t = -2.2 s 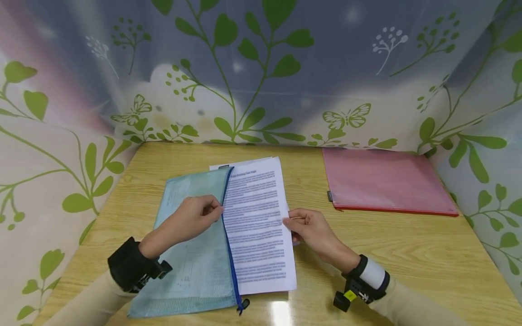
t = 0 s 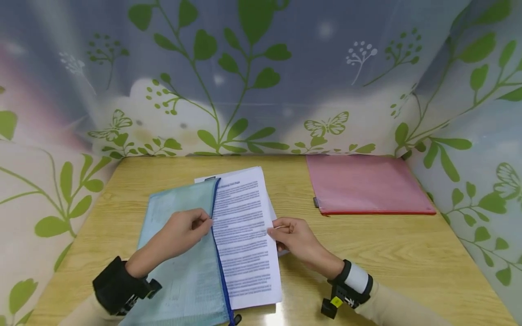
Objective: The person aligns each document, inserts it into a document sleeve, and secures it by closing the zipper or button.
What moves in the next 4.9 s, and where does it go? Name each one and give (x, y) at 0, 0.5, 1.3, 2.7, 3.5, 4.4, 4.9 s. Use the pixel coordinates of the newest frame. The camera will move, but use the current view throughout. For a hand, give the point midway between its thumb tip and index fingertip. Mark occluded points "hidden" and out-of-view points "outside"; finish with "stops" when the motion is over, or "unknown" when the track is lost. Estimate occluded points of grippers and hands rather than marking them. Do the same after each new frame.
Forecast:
white printed text document: (238, 238) (236, 239) (235, 240) (230, 242) (227, 243) stops
right hand: (268, 227) (266, 228) (264, 228) (260, 230) (257, 231) stops

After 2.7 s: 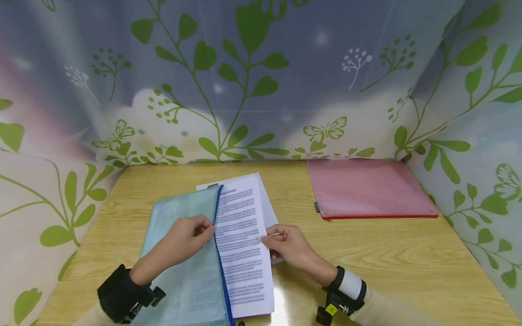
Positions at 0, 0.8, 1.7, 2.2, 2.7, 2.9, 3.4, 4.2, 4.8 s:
white printed text document: (232, 247) (228, 248) (227, 248) (227, 248) (227, 249) (227, 249) (225, 249) (223, 248) (221, 249)

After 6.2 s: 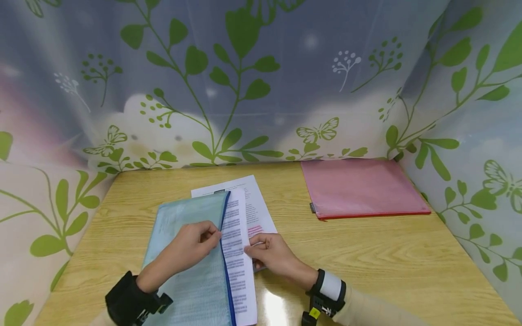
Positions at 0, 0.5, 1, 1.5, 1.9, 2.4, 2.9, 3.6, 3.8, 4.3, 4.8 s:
white printed text document: (210, 256) (207, 257) (205, 257) (207, 256) (207, 257) (205, 257) (203, 258) (198, 260) stops
right hand: (246, 244) (244, 245) (242, 246) (246, 239) (249, 237) (246, 238) (243, 239) (236, 241) (236, 241) (235, 243) (231, 246)

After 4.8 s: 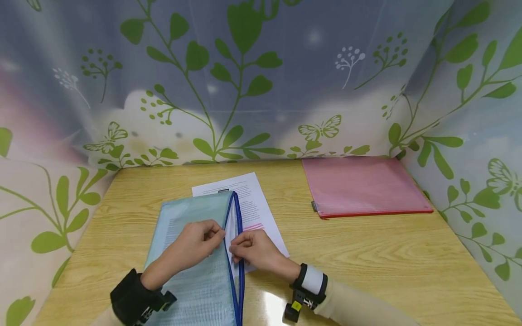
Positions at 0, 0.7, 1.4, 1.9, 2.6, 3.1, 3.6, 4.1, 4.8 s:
light blue mesh zipper pouch: (193, 263) (193, 263) (191, 262) (191, 263) (190, 264) (191, 263) (192, 258) (202, 247) (209, 231)
white printed text document: (196, 260) (194, 260) (192, 260) (192, 261) (191, 263) (192, 262) (192, 258) (202, 248) (210, 230)
left hand: (227, 232) (227, 233) (226, 232) (225, 232) (224, 232) (226, 230) (226, 222) (230, 210) (238, 200)
right hand: (233, 244) (229, 245) (228, 244) (237, 240) (256, 225) (255, 228) (252, 248) (252, 255) (260, 265)

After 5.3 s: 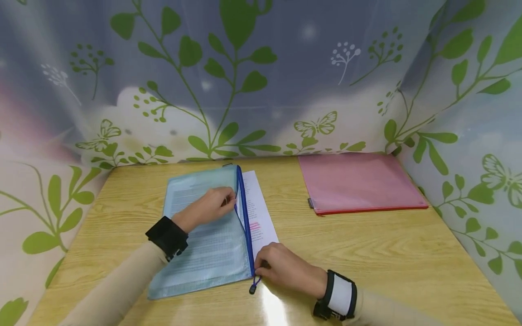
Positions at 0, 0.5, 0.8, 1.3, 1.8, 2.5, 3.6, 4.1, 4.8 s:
left hand: (235, 200) (236, 203) (232, 212) (202, 235) (217, 260) (240, 274) (233, 274) (235, 277) (237, 276)
right hand: (256, 266) (256, 266) (256, 266) (253, 264) (249, 267) (244, 270) (245, 257) (247, 235) (248, 221)

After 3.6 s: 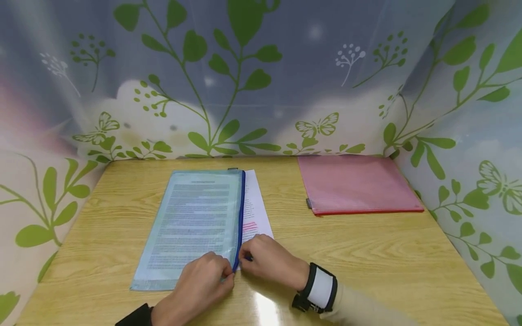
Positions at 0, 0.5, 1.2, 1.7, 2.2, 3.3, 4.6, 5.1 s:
light blue mesh zipper pouch: (196, 226) (196, 228) (198, 226) (199, 225) (199, 224) (201, 222) (204, 220) (204, 220)
left hand: (232, 272) (234, 275) (235, 275) (237, 276) (237, 277) (236, 278) (240, 280) (242, 279)
right hand: (243, 255) (246, 233) (247, 220) (249, 212) (248, 203) (251, 183) (254, 164) (253, 164)

